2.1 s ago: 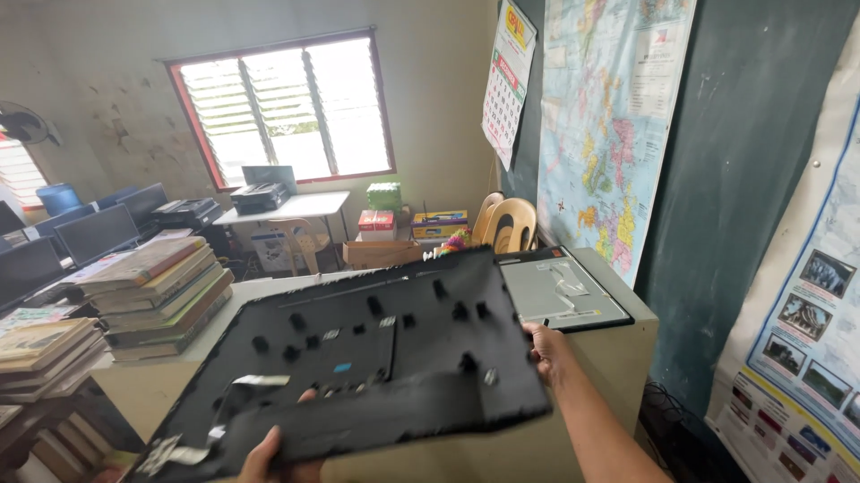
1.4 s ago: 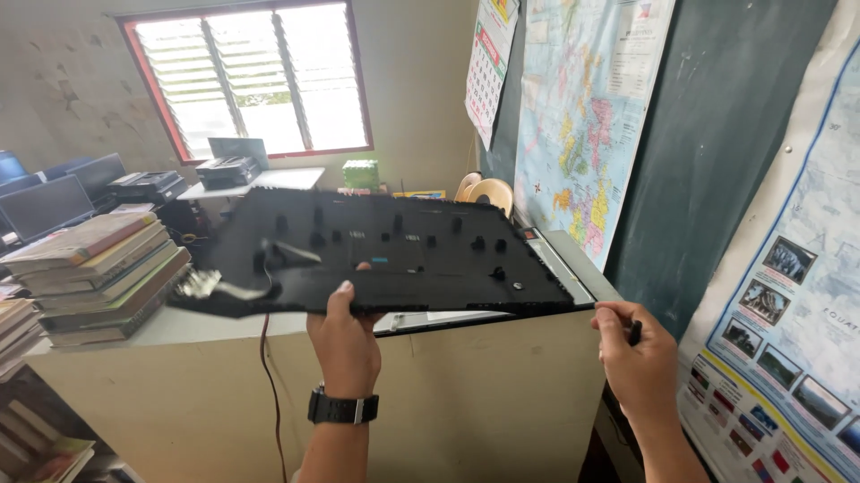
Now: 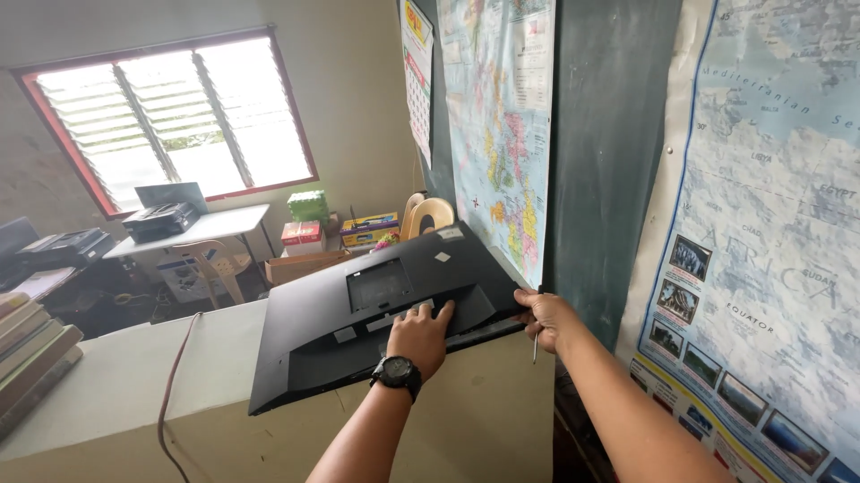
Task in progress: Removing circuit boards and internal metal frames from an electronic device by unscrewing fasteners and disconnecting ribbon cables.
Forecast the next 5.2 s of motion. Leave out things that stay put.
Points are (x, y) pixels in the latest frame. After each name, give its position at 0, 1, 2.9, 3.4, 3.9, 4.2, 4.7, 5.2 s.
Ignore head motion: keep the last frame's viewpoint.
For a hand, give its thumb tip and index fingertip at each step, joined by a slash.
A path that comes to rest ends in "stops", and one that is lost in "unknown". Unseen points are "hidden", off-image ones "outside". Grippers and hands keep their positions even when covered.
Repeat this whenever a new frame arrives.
black-handled screwdriver: (536, 335) outside outside outside outside outside outside outside
left hand: (441, 341)/(448, 305) outside unknown
right hand: (515, 292)/(516, 290) outside outside outside outside outside outside outside

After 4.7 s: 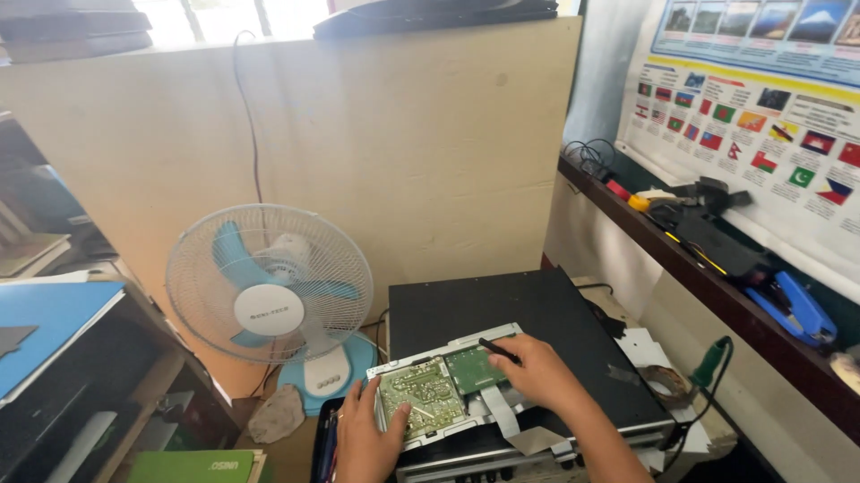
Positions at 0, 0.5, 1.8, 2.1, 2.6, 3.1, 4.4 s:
black-handled screwdriver: (499, 352) (535, 361) (511, 370) (504, 373) (476, 387) (488, 386) (490, 389)
metal frame with green circuit boards: (450, 386) (461, 378) (515, 370) (517, 371) stops
left hand: (406, 401)/(378, 378) (417, 388)/(404, 377) (488, 430)/(475, 397) (487, 431)/(476, 398) (484, 432)/(478, 393) (480, 419)/(477, 399) (498, 409)/(487, 402)
right hand: (492, 357)/(487, 356) (528, 363)/(532, 353) (507, 380)/(521, 337) (500, 383)/(508, 344) (481, 396)/(463, 374) (496, 381)/(478, 357) (490, 376)/(481, 360)

